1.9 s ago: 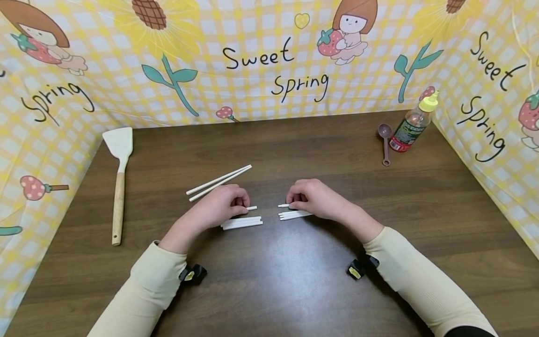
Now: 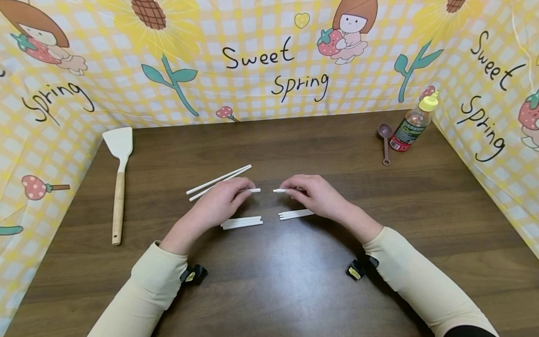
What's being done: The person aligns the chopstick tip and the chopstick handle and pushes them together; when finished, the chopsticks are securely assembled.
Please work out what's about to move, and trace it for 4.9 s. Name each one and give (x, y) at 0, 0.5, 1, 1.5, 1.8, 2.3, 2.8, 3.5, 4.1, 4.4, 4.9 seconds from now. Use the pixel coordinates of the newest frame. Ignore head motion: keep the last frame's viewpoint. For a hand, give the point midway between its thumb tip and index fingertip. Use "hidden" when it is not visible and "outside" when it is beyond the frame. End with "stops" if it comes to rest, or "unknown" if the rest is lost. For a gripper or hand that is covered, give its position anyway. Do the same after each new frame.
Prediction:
white chopstick handle: (252, 190) (255, 192) (259, 195) (260, 196) (261, 197) (262, 199) stops
left hand: (245, 191) (248, 193) (251, 196) (252, 198) (252, 199) (254, 200) stops

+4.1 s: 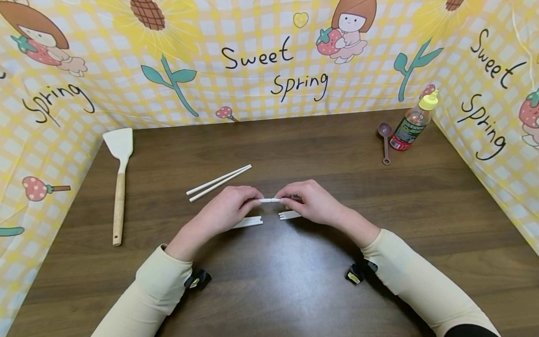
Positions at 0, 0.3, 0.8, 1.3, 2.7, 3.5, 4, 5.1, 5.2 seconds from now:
white chopstick handle: (263, 200) (263, 201) (264, 201) (262, 200) (252, 191) (232, 189) (223, 188) hidden hidden
white chopstick tip: (277, 200) (277, 200) (277, 200) (277, 199) (281, 185) (253, 181) (244, 178) (240, 177) (240, 177)
left hand: (254, 202) (255, 202) (255, 202) (255, 202) (241, 193) (219, 191) (211, 192) (230, 199) (233, 202)

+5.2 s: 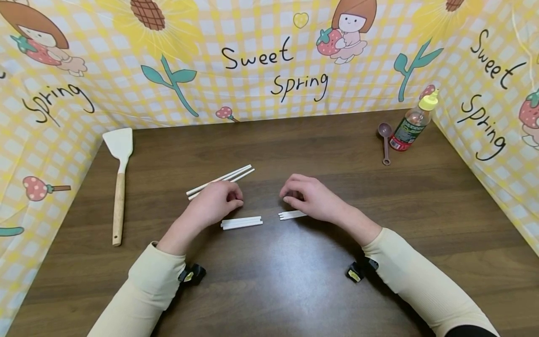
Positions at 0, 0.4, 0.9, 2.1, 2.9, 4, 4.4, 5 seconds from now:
white chopstick handle: (242, 219) (242, 219) (252, 218) (251, 212) (250, 210) (252, 190) (255, 190) (258, 190)
white chopstick tip: (293, 213) (293, 213) (287, 213) (286, 208) (286, 208) (285, 192) stops
left hand: (233, 202) (241, 213) (241, 214) (238, 212) (237, 210) (244, 190) (247, 191) (250, 192)
right hand: (274, 198) (275, 204) (277, 208) (280, 209) (282, 207) (276, 192) stops

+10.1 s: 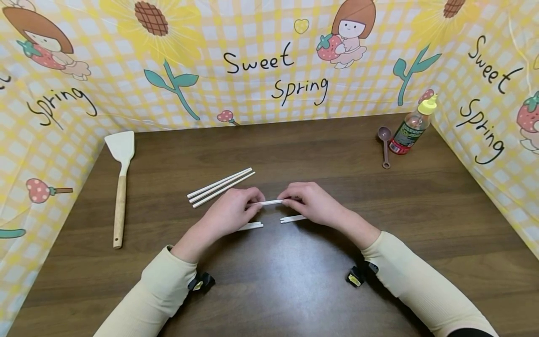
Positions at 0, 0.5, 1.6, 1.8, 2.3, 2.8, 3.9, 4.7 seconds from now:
white chopstick handle: (264, 203) (259, 201) (236, 190) (231, 192) (227, 190) hidden (211, 199) (211, 199)
white chopstick tip: (280, 201) (280, 199) (257, 182) (253, 182) (248, 179) stops
white chopstick handle: (245, 225) (245, 225) (245, 225) (245, 225) (245, 225) (245, 225) (245, 224) (254, 214)
left hand: (254, 204) (249, 202) (223, 193) (220, 194) (214, 192) (230, 200) (244, 218) (243, 215)
right hand: (271, 202) (273, 198) (277, 191) (277, 191) (276, 193) (276, 194) (278, 214) (280, 211)

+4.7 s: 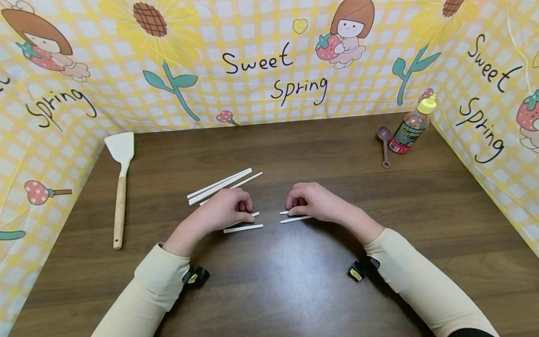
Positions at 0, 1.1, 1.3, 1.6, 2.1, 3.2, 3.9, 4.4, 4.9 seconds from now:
white chopstick handle: (253, 214) (253, 206) (253, 201) (252, 198) (254, 194) (261, 201) stops
white chopstick tip: (286, 213) (286, 203) (286, 198) (286, 196) (285, 195) (282, 200) (280, 202) stops
left hand: (243, 215) (241, 207) (242, 203) (242, 198) (247, 196) (253, 203) stops
right hand: (279, 211) (280, 203) (279, 200) (278, 198) (276, 197) (272, 202) stops

